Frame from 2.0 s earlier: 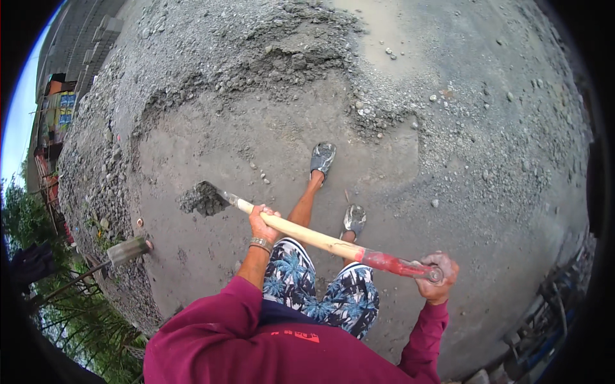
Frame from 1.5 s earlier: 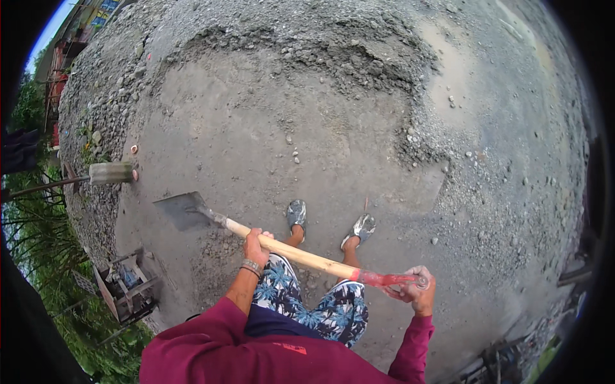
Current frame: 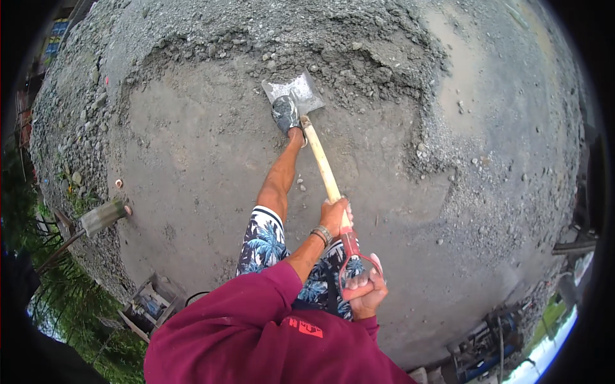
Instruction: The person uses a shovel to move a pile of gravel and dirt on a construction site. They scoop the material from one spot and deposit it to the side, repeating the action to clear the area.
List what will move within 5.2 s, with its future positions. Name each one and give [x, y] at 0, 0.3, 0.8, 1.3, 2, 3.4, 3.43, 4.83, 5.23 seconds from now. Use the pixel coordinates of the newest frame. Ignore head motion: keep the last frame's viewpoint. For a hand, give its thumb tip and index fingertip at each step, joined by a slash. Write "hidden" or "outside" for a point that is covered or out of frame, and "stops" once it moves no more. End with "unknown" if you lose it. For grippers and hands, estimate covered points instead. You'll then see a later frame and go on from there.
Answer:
shovel with wooden shaft and red D-handle: [325, 173] [317, 164] [318, 195] [297, 134] [300, 147] [205, 330] [200, 331] [158, 355] [185, 374]
left hand: [349, 201]/[348, 204] [344, 200]/[342, 202] [345, 234]/[342, 234] [318, 157]/[318, 161] [306, 126]/[304, 131] [207, 299]/[214, 295] [202, 298]/[210, 293] [253, 308]/[257, 305] [215, 317]/[224, 304]
right hand: [379, 271]/[377, 255] [380, 269]/[376, 254] [373, 304]/[370, 288] [348, 226]/[346, 211] [342, 242]/[343, 244] [210, 383]/[201, 383] outside [146, 355]/[145, 348] [176, 376]/[176, 371]

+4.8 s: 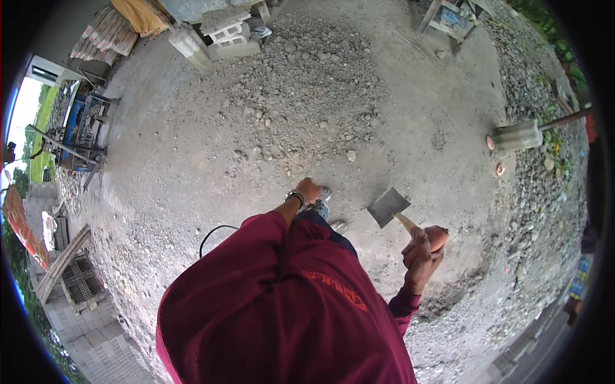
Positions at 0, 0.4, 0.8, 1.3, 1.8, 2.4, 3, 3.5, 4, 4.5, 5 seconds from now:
shovel with wooden shaft and red D-handle: [407, 224] [370, 193] [326, 187] [264, 160] [314, 184] [294, 152] [281, 154] [297, 181] [322, 189] [341, 185] [363, 199]
left hand: [318, 192]/[314, 196] [353, 184]/[348, 190] [333, 177]/[332, 184] [259, 154]/[261, 160] [313, 181]/[314, 185] [298, 148]/[298, 153] [283, 151]/[284, 156] [313, 185]/[314, 189] [332, 196]/[335, 202] [346, 190]/[346, 194] [376, 204]/[377, 209]
right hand: [425, 231]/[426, 233] [379, 212]/[383, 205] [340, 234]/[343, 214] [303, 155]/[295, 157] [372, 191]/[368, 189] [344, 167]/[342, 169] [332, 169]/[330, 170] [377, 220]/[368, 221] [397, 218]/[388, 221] [426, 215]/[416, 216] [452, 218]/[444, 221]

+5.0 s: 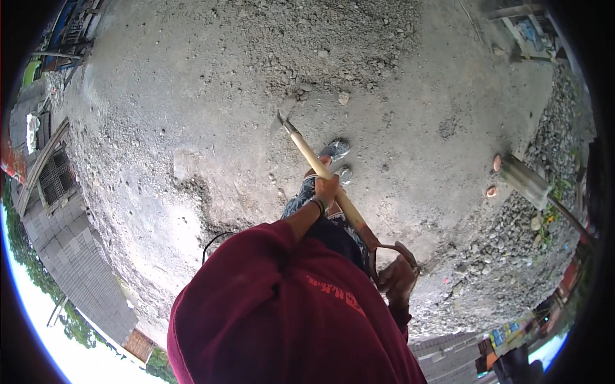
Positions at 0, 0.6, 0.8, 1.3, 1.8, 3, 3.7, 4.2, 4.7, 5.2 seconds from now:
shovel with wooden shaft and red D-handle: [320, 170] [345, 170] [350, 162] [354, 172] [375, 173] [404, 191] [421, 189] [462, 164] [463, 160] [347, 193]
left hand: [337, 176]/[336, 180] [363, 177]/[361, 182] [366, 168]/[361, 171] [359, 179]/[356, 177] [376, 176]/[367, 177] [407, 195]/[400, 199] [413, 188]/[409, 191] [431, 136]/[430, 138] [450, 149]/[449, 150] [322, 179]/[319, 182]
right hand: [401, 256]/[393, 251] [427, 264]/[418, 264] [432, 268]/[421, 259] [417, 280]/[411, 266] [433, 261]/[424, 253] [459, 272]/[452, 263] [494, 252]/[491, 245] [508, 240]/[513, 227] [533, 182]/[531, 189] [435, 195]/[434, 204]

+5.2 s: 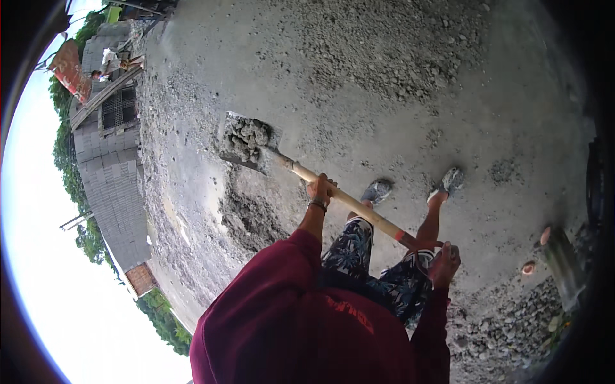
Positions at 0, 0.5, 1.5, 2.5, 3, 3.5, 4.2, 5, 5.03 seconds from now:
shovel with wooden shaft and red D-handle: [341, 197] [345, 209] hidden hidden hidden hidden hidden hidden hidden
left hand: [325, 174]/[323, 177] [298, 163]/[298, 170] unknown
right hand: [448, 242]/[443, 253] [464, 240]/[453, 253] [488, 378]/[487, 370] unknown

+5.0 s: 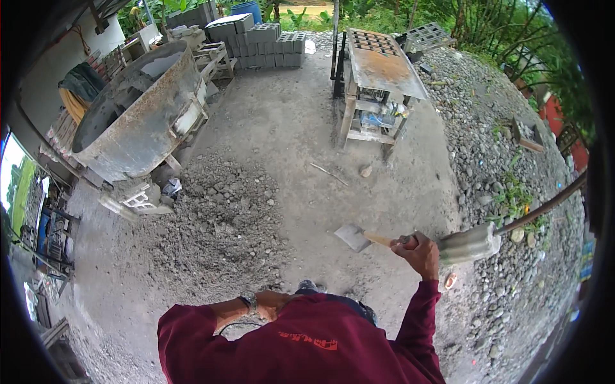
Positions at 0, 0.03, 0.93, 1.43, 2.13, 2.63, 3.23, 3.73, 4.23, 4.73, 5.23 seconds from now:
shovel with wooden shaft and red D-handle: [381, 240] [380, 240] [380, 241] [379, 239] [387, 233] [405, 239] [375, 266] [328, 329] [270, 383] outside outside
left hand: [278, 317]/[303, 296] [278, 317]/[302, 296] [276, 320]/[300, 295] [276, 321]/[299, 294] [286, 333]/[308, 302] [323, 352]/[330, 325] outside/[332, 381] outside outside outside outside
right hand: [397, 248]/[411, 244] [397, 248]/[410, 244] [396, 247]/[410, 248] [396, 244]/[408, 243] [401, 241]/[415, 242] [416, 240]/[423, 236] [368, 250]/[372, 250] [302, 341]/[306, 333] [235, 368]/[248, 366] outside outside

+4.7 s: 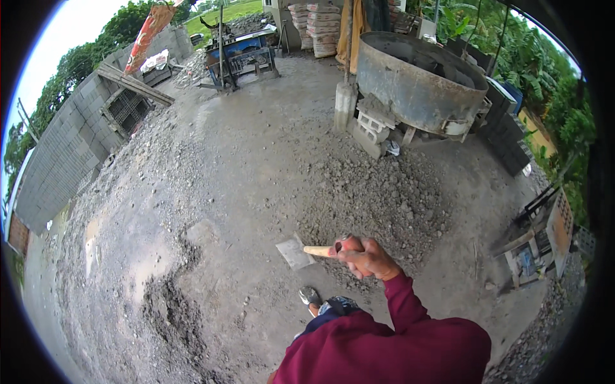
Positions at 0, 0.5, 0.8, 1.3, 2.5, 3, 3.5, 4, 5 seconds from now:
shovel with wooden shaft and red D-handle: [321, 252] [255, 216] [240, 216] [241, 214] [263, 231] [243, 243] [237, 264] [258, 258] [253, 258]
left hand: [286, 357]/[277, 347] [259, 327]/[251, 324] [238, 320]/[234, 320] [237, 307]/[237, 310] [255, 323]/[256, 327] [279, 346]/[284, 349] [286, 355]/[289, 357] outside outside
right hand: [342, 255]/[346, 257] [228, 238]/[244, 238] [224, 237]/[236, 236] [239, 219]/[251, 223] [274, 220]/[275, 224] [233, 212]/[238, 216] [222, 231]/[227, 233] [240, 214]/[245, 212] [225, 216]/[229, 211]

